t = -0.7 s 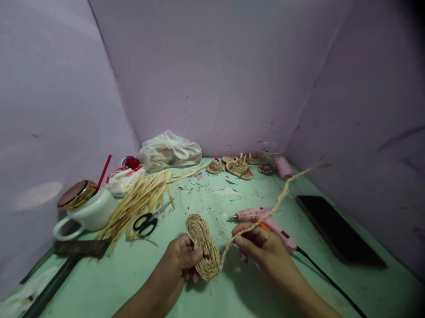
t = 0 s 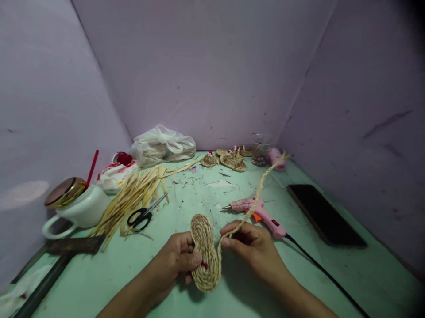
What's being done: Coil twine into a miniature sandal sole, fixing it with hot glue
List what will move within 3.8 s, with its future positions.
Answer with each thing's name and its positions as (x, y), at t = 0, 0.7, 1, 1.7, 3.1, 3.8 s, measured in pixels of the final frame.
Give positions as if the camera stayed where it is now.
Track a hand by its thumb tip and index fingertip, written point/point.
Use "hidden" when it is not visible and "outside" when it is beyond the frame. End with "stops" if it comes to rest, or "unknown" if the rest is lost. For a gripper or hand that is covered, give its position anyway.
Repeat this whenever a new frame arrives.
coiled twine sandal sole: (205, 253) (199, 271) (197, 257) stops
left hand: (210, 258)/(215, 257) (202, 280)/(208, 276) (196, 266)/(195, 246) (191, 277)/(195, 254) (195, 273)/(196, 259) (191, 270)/(195, 263)
right hand: (222, 240)/(221, 236) (213, 267)/(207, 230) (207, 266)/(201, 235) (220, 260)/(210, 256) (214, 260)/(215, 270) (214, 265)/(214, 271)

